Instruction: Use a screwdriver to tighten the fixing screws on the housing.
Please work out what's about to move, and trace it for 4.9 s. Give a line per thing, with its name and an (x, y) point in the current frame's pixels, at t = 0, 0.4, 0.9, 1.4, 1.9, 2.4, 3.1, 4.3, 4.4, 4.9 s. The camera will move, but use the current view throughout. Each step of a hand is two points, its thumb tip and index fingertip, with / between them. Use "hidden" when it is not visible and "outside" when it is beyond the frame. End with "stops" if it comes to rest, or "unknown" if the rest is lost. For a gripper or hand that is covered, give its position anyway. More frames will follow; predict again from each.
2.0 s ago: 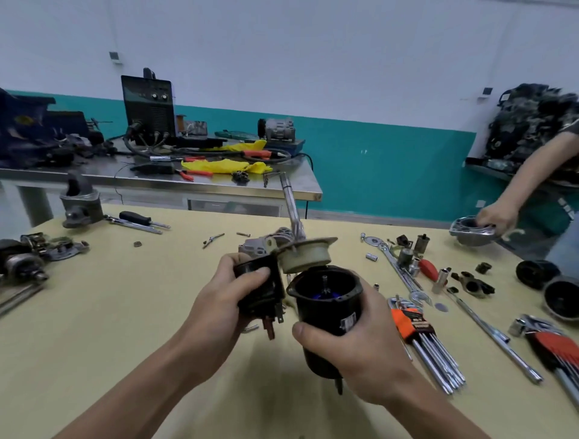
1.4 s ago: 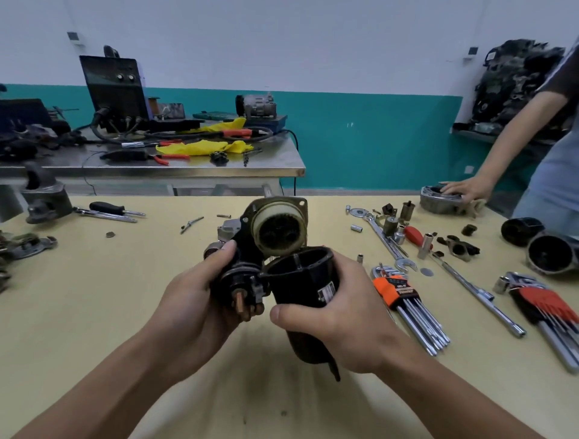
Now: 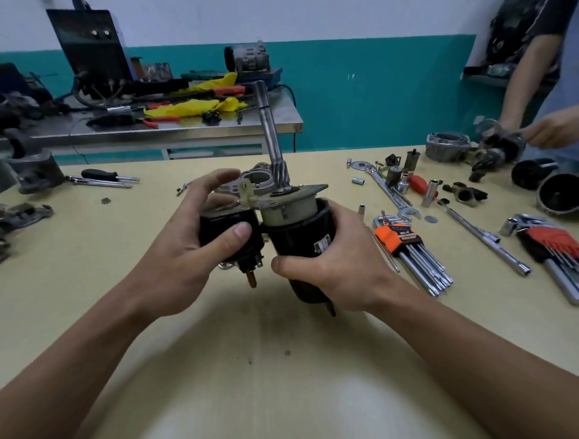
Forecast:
black cylindrical motor housing: (303, 246) (303, 255) (302, 251) (294, 245) (305, 252) (307, 250) (286, 264) (285, 271) (288, 272) (289, 275)
gear plate with main shaft and solenoid: (258, 206) (258, 218) (266, 205) (228, 182) (214, 174) (224, 183) (253, 217) (245, 212) (247, 213) (250, 218)
left hand: (247, 226)/(244, 177) (250, 246)/(260, 201) (259, 224)/(260, 187) (219, 188)/(224, 160) (194, 188)/(206, 160) (211, 193)/(217, 167) (233, 231)/(246, 193) (233, 186)/(254, 208) (228, 180)/(253, 208) (229, 199)/(254, 217)
right hand: (275, 261)/(284, 218) (274, 270)/(275, 210) (273, 262)/(280, 215) (257, 267)/(278, 212) (305, 295)/(277, 234) (291, 268)/(282, 217) (258, 290)/(260, 221) (250, 268)/(242, 246) (251, 263)/(244, 244) (250, 272)/(251, 251)

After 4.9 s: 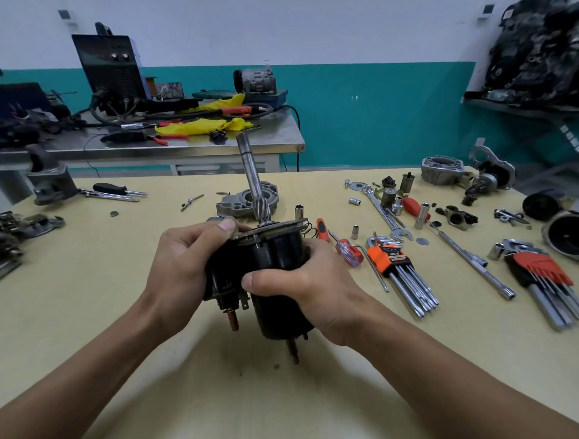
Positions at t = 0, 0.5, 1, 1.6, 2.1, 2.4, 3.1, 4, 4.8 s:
black cylindrical motor housing: (279, 291) (271, 295) (274, 302) (271, 301) (279, 308) (279, 307) (263, 272) (276, 268) (270, 283)
gear plate with main shaft and solenoid: (246, 237) (245, 255) (257, 252) (253, 251) (263, 253) (264, 253) (236, 239) (243, 231) (249, 242)
left hand: (227, 220)/(250, 235) (229, 236)/(249, 232) (239, 235)/(259, 233) (244, 238)/(262, 234) (249, 238)/(270, 233) (252, 242)/(270, 237) (236, 217)/(241, 234) (223, 216)/(242, 233) (233, 222)/(250, 224)
right hand: (243, 288)/(246, 268) (243, 302)/(236, 264) (325, 194)/(286, 185) (272, 91)/(281, 163) (239, 114)/(340, 148) (256, 142)/(334, 138) (230, 291)/(254, 270) (242, 274)/(259, 249) (244, 294)/(243, 253)

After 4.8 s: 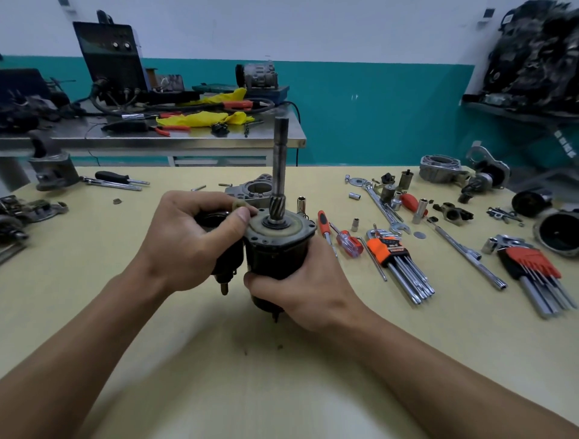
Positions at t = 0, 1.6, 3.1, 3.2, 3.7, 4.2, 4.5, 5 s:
black cylindrical motor housing: (276, 267) (297, 287) (395, 243) (382, 251) (341, 281) (341, 282) (343, 283) (346, 285)
gear plate with main shaft and solenoid: (258, 226) (275, 242) (375, 196) (369, 204) (311, 244) (308, 244) (309, 246) (309, 252)
pinion drive gear: hidden hidden (218, 218) (221, 218) (215, 216) (205, 197) (187, 243) (187, 242)
left hand: (244, 206)/(259, 209) (226, 202)/(258, 181) (217, 227)/(217, 194) (222, 212)/(222, 199) (226, 200)/(211, 218) (228, 208)/(212, 184) (194, 248)/(187, 239) (199, 242)/(203, 234)
right hand: (250, 276)/(250, 238) (319, 225)/(274, 228) (424, 199)/(403, 190) (414, 199)/(368, 197) (357, 220)/(311, 231) (359, 216)/(310, 224) (358, 215)/(312, 223) (353, 221)/(309, 233)

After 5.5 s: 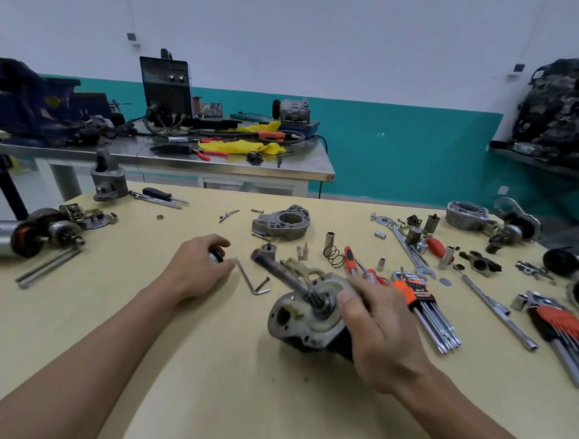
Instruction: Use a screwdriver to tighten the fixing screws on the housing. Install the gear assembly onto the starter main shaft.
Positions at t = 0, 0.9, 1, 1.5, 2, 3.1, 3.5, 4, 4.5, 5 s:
black cylindrical motor housing: (342, 342) (316, 339) stops
gear plate with main shaft and solenoid: (303, 312) (279, 316) stops
pinion drive gear: (215, 255) (218, 261) (221, 262) (228, 262) (236, 256) (254, 254) (254, 254) (254, 254) (254, 254) (224, 248)
beige plastic fork lever: (302, 269) (302, 269) (302, 269) (302, 269) (293, 264) (299, 250) (298, 250) (287, 245) (284, 252) (285, 253)
metal solenoid plunger: (269, 251) (269, 251) (269, 251) (269, 251) (269, 251) (278, 257) (279, 258) (272, 252) (269, 259) (274, 263)
left hand: (233, 260)/(230, 245) (239, 265)/(237, 243) (243, 266)/(241, 241) (249, 272)/(253, 240) (260, 263)/(257, 232) (275, 268)/(282, 247) (278, 270)/(287, 245) (277, 265)/(281, 244) (271, 272)/(274, 240) (250, 250)/(245, 228)
right hand: (339, 291)/(333, 308) (268, 346)/(295, 304) (265, 346)/(294, 303) (325, 209)/(321, 239) (293, 265)/(299, 256) (295, 257)/(286, 247) (289, 254)/(287, 251) (276, 248)/(276, 242) (275, 251)/(273, 246) (276, 250)/(281, 239)

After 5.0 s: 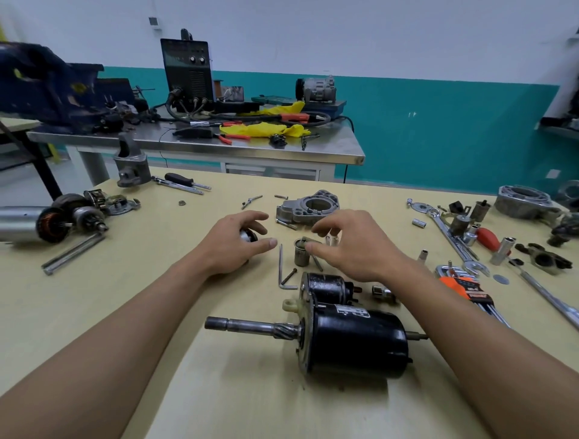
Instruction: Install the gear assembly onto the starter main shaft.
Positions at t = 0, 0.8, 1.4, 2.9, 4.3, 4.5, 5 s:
black cylindrical motor housing: (357, 341) (357, 341) (357, 341) (427, 314) (411, 322) stops
gear plate with main shaft and solenoid: (306, 316) (306, 316) (306, 316) (353, 291) (390, 266) (388, 266) (384, 265)
small fixing screw: (246, 204) (245, 206) hidden hidden hidden (367, 253) (366, 256)
left hand: (276, 239)/(270, 215) (243, 202)/(247, 200) (219, 196)/(222, 199) (364, 262)/(381, 266) (359, 237)/(366, 241) (368, 249)/(376, 248) (367, 252)/(374, 255)
right hand: (304, 240)/(309, 227) (393, 172)/(391, 180) outside/(288, 282) (377, 314)/(388, 240) (432, 284)/(416, 245) (429, 279)/(416, 241) (434, 279)/(411, 239)

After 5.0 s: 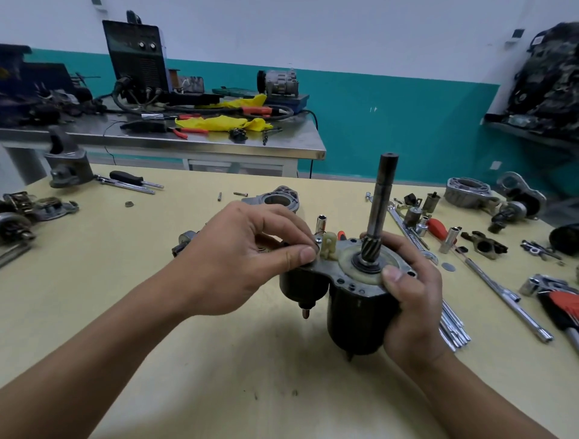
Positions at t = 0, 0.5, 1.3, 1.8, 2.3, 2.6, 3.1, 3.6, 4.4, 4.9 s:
black cylindrical motor housing: (359, 319) (360, 319) (361, 320) (361, 320) (361, 320) (361, 324) (321, 333) (325, 337) (321, 340) (319, 338)
gear plate with main shaft and solenoid: (337, 262) (337, 263) (338, 264) (338, 264) (337, 264) (336, 262) (307, 268) (311, 271) (317, 275) (322, 274)
small fixing screw: (313, 256) (312, 255) (317, 255) (314, 257) (313, 257) (309, 259) (279, 268) (280, 273) (289, 273) (296, 271)
screwdriver with clear red handle: hidden hidden hidden hidden hidden hidden hidden (366, 261) (457, 121) (351, 214)
left hand: (314, 252)/(322, 255) (312, 262)/(314, 254) (330, 260)/(318, 258) (316, 259)/(328, 245) (313, 252)/(326, 255) (346, 308)/(321, 224) (318, 284)/(298, 237) (318, 291)/(298, 238) (319, 288)/(306, 243) (326, 285)/(310, 243)
right hand: (380, 275)/(359, 236) (380, 274)/(361, 236) (380, 273)/(362, 237) (381, 274)/(361, 237) (381, 271)/(360, 239) (387, 278)/(364, 240) (362, 270)/(329, 242) (373, 263)/(382, 259) (464, 106)/(448, 117) (335, 211)/(320, 208)

